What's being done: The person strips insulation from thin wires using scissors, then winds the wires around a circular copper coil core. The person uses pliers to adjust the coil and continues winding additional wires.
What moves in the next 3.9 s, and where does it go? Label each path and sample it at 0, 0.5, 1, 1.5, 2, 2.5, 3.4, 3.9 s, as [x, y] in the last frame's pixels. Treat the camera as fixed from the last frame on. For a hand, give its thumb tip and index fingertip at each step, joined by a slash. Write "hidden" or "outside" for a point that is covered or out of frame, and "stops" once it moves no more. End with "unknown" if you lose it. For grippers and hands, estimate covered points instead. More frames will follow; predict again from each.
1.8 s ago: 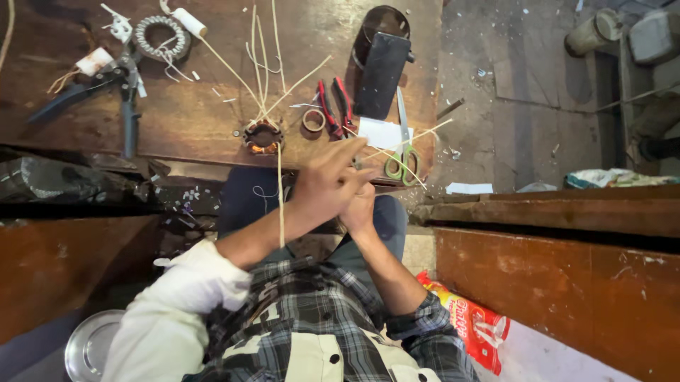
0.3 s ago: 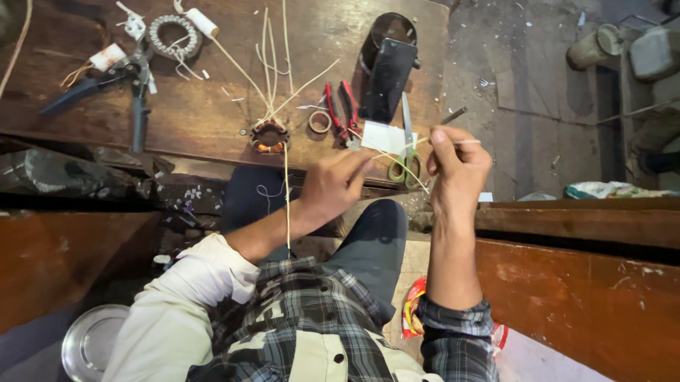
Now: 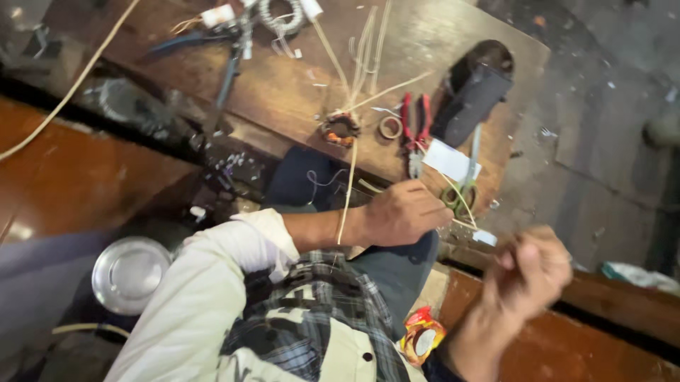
cream insulation sleeve: [416, 205] [400, 192] [395, 198] [398, 189] [396, 181] [391, 183] [362, 171] [384, 186]
left hand: [436, 220]/[445, 215] [430, 229]/[439, 203] [447, 275]/[464, 267] [467, 275]/[473, 266] [493, 263]/[491, 251] [483, 266]/[485, 254] [442, 236]/[449, 234] [464, 232]/[461, 234]
right hand: [530, 243]/[526, 242] [560, 299]/[543, 290] [527, 259]/[518, 259] [375, 167]/[382, 147] [377, 153]/[382, 144] [375, 153]/[379, 145] [468, 200]/[467, 190] [477, 236]/[481, 217]

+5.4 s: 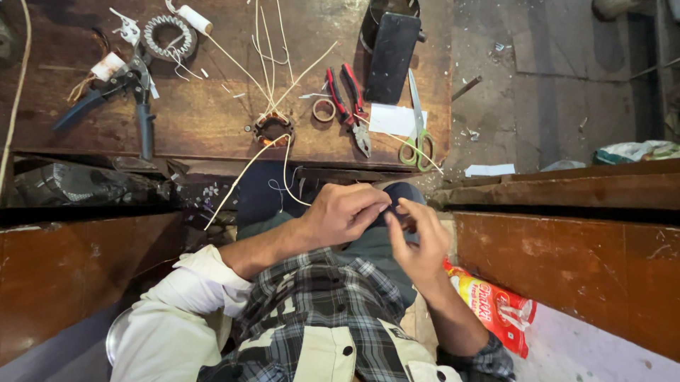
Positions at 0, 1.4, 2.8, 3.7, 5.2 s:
thin white thread: [278, 189] [278, 189] hidden [307, 200] [291, 151]
cream insulation sleeve: [288, 188] [222, 157] [213, 178] [215, 169] [229, 168]
left hand: [381, 206]/[385, 199] [248, 200]/[198, 185] [281, 159]/[275, 145] [291, 210]/[290, 213] [241, 160]/[234, 159]
right hand: [395, 215]/[402, 205] [290, 141]/[286, 130] [303, 188]/[292, 175] [307, 215]/[302, 183] [298, 156]/[302, 148]

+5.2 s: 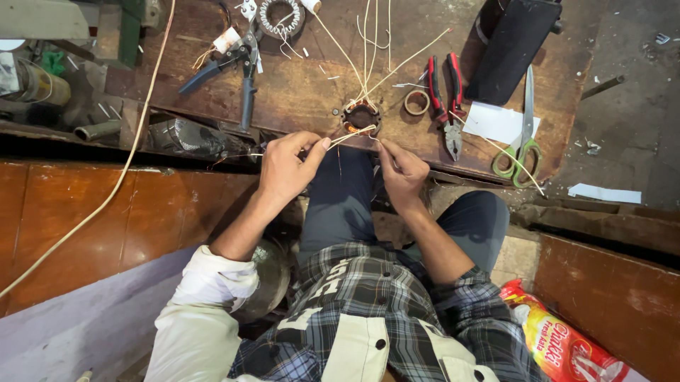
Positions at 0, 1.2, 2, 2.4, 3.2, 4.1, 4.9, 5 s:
cream insulation sleeve: [313, 146] [332, 141] hidden hidden hidden hidden hidden hidden
left hand: [326, 142]/[319, 140] [336, 108]/[334, 104] [357, 129]/[373, 117] [367, 117]/[367, 109] [366, 146]/[366, 139] [365, 117]/[363, 110] [359, 111]/[352, 103] [359, 110]/[353, 101]

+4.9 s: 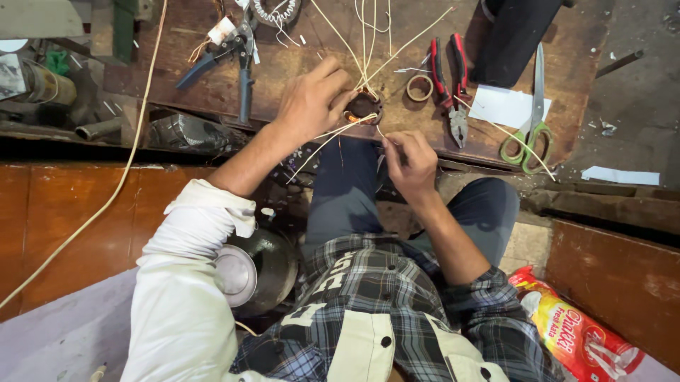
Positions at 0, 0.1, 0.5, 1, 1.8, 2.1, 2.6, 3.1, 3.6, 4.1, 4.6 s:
thin white thread: [379, 131] [378, 130] [374, 126] [376, 122] [373, 125] [355, 137] [365, 132] [374, 123] [375, 135] [368, 131] [366, 131]
cream insulation sleeve: hidden hidden hidden hidden hidden hidden hidden [296, 138] [302, 145] [297, 149] [270, 158]
left hand: [354, 97]/[346, 88] [354, 96]/[348, 86] [354, 101]/[363, 94] [356, 113]/[368, 107] [362, 102]/[361, 95] [360, 98]/[355, 89] [353, 103]/[352, 96] [363, 137]/[361, 101] [369, 145]/[372, 124] [357, 131]/[356, 117] [341, 107]/[347, 93]
right hand: [387, 140]/[389, 136] [385, 138]/[386, 134] [379, 131]/[382, 128] [379, 127]/[383, 120] [371, 130]/[383, 111] [351, 148]/[365, 124] [352, 152]/[360, 139] [389, 132]/[387, 122] [388, 139]/[385, 131] [378, 135]/[381, 128] [375, 130]/[380, 121]

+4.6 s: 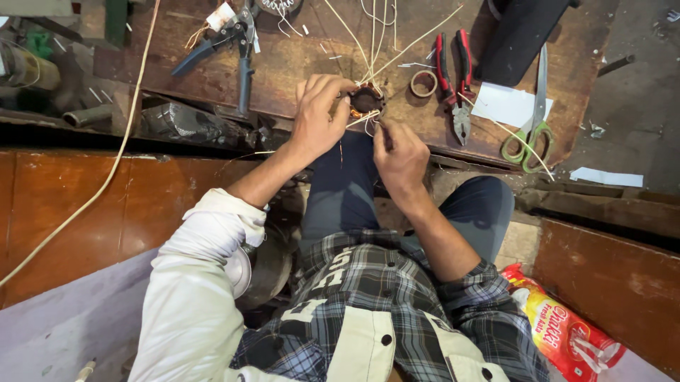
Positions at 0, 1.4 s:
left hand: [345, 101]/[352, 88] [368, 117]/[367, 110]

